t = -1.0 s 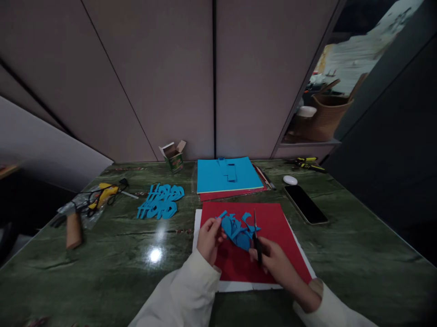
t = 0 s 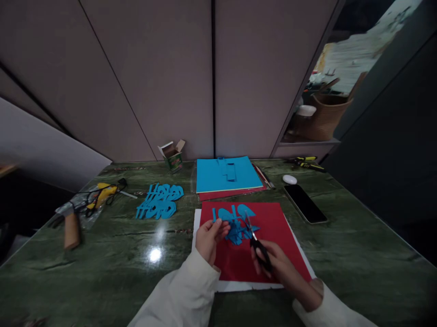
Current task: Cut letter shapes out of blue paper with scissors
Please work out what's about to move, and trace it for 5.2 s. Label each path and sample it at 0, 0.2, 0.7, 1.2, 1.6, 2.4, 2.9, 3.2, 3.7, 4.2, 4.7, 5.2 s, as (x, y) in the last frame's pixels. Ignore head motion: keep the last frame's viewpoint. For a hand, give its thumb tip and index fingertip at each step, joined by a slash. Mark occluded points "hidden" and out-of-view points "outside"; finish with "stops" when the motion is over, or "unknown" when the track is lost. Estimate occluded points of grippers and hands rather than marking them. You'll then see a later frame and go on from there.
black-handled scissors: (255, 241) (246, 248) (248, 249) (248, 250) (248, 250) (248, 248) (247, 247) (247, 247) (246, 249) stops
blue paper lettering piece being trimmed: (233, 216) (233, 215) (244, 229) (247, 233) (246, 233) (244, 231) (243, 230) (242, 229) (241, 229) (243, 231) (242, 230) (240, 227)
left hand: (223, 219)/(221, 223) (224, 219)/(223, 223) (233, 228)/(233, 231) (236, 230)/(233, 234) (235, 230)/(232, 234) (234, 229)/(232, 231) (234, 228)/(233, 231) (234, 228)/(232, 231) (233, 228)/(232, 231) (236, 230)/(233, 234) stops
right hand: (256, 247)/(253, 256) (250, 255)/(249, 268) (249, 255)/(250, 269) (249, 255)/(252, 271) (249, 253)/(252, 271) (249, 252)/(255, 267) (249, 251)/(256, 266) (248, 252)/(254, 267) (247, 253)/(249, 268) (250, 254)/(251, 272) (247, 255)/(245, 261) (245, 256)/(244, 267)

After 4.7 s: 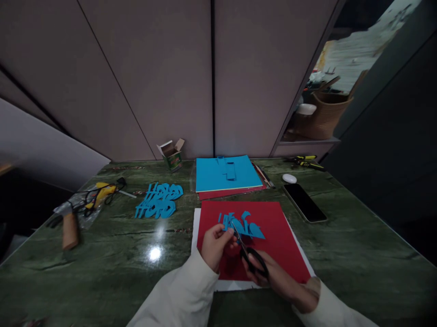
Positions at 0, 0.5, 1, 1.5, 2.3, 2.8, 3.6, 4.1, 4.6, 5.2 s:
blue paper lettering piece being trimmed: (242, 229) (240, 226) (242, 227) (241, 226) (238, 223) (236, 222) (238, 221) (236, 220) (233, 218) (231, 218)
right hand: (247, 254)/(245, 260) (244, 255)/(244, 266) (243, 258)/(246, 270) (246, 257)/(248, 270) (244, 258)/(245, 269) (243, 258)/(243, 267) (246, 258)/(247, 270) (246, 255)/(246, 265) stops

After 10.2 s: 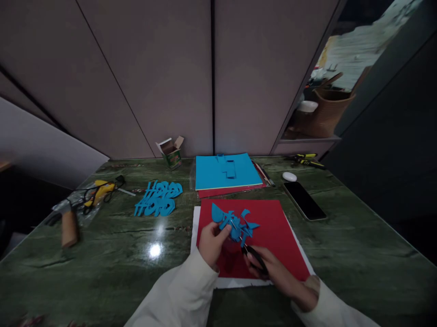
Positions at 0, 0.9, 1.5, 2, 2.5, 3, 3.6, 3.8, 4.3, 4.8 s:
black-handled scissors: (246, 248) (245, 248) (243, 248) (243, 248) (243, 248) (244, 247) (261, 232) (263, 231) (277, 224) (264, 229)
blue paper lettering piece being trimmed: (229, 223) (227, 223) (227, 223) (226, 224) (226, 224) (221, 221) (241, 250) (242, 256) (251, 232) (235, 231)
left hand: (233, 225)/(232, 223) (233, 225)/(233, 229) (232, 225)/(232, 230) (232, 226)/(232, 230) (232, 227)/(232, 230) (224, 221)/(223, 227) (241, 260)/(244, 253) (243, 268)/(243, 264) (245, 254)/(249, 253) (240, 232)/(240, 239)
right hand: (246, 253)/(248, 262) (245, 252)/(248, 265) (242, 254)/(245, 264) (241, 254)/(245, 266) (240, 254)/(244, 267) (241, 252)/(244, 263) (253, 240)/(255, 239) (253, 241)/(254, 237) (264, 229)/(266, 227) (253, 238)/(252, 237)

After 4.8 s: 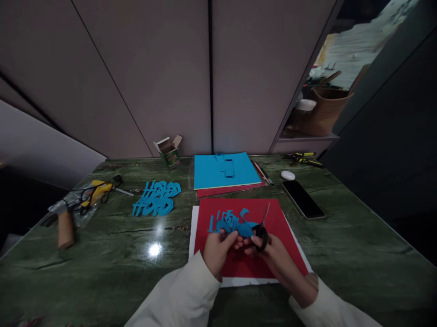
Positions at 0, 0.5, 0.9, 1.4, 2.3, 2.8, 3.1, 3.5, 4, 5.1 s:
black-handled scissors: (262, 228) (247, 244) (246, 246) (246, 249) (246, 249) (246, 249) (246, 249) (246, 249) stops
blue paper lettering piece being trimmed: (234, 230) (219, 221) (219, 223) stops
left hand: (238, 231)/(238, 238) (223, 220)/(213, 227) (230, 225)/(222, 229) (231, 227)/(222, 232) (230, 228)/(225, 233) (231, 229)/(225, 232) (229, 228)/(223, 233) (231, 228)/(226, 231) (230, 227)/(225, 230) (229, 225)/(219, 232)
right hand: (251, 237)/(251, 235) (249, 248)/(248, 262) (247, 252)/(251, 267) (248, 253)/(253, 269) (248, 255)/(251, 267) (248, 256)/(254, 266) (248, 255)/(254, 265) (248, 255)/(254, 266) (247, 253)/(252, 267) (246, 252)/(251, 269)

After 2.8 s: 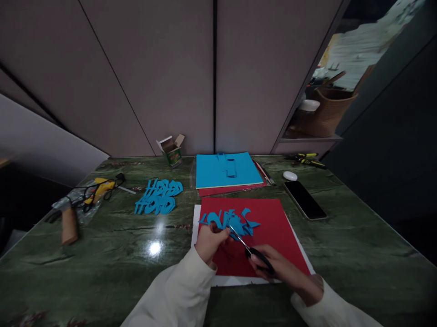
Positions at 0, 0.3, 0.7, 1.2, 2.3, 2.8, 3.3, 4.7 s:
black-handled scissors: (248, 249) (248, 249) (248, 249) (247, 248) (245, 247) (243, 247) (259, 233) (249, 247)
blue paper lettering piece being trimmed: (221, 223) (222, 223) (221, 222) (221, 222) (221, 224) (222, 225) (241, 214) (234, 226)
left hand: (233, 229)/(227, 232) (231, 227)/(225, 233) (233, 228)/(228, 230) (233, 226)/(227, 229) (231, 225)/(221, 231) (230, 224)/(219, 233) (230, 226)/(227, 228) (229, 225)/(228, 218)
right hand: (250, 255)/(256, 266) (250, 254)/(256, 264) (250, 254)/(255, 266) (249, 252)/(254, 267) (248, 251)/(253, 269) (246, 251)/(251, 268) (257, 240)/(263, 251) (247, 254)/(257, 265)

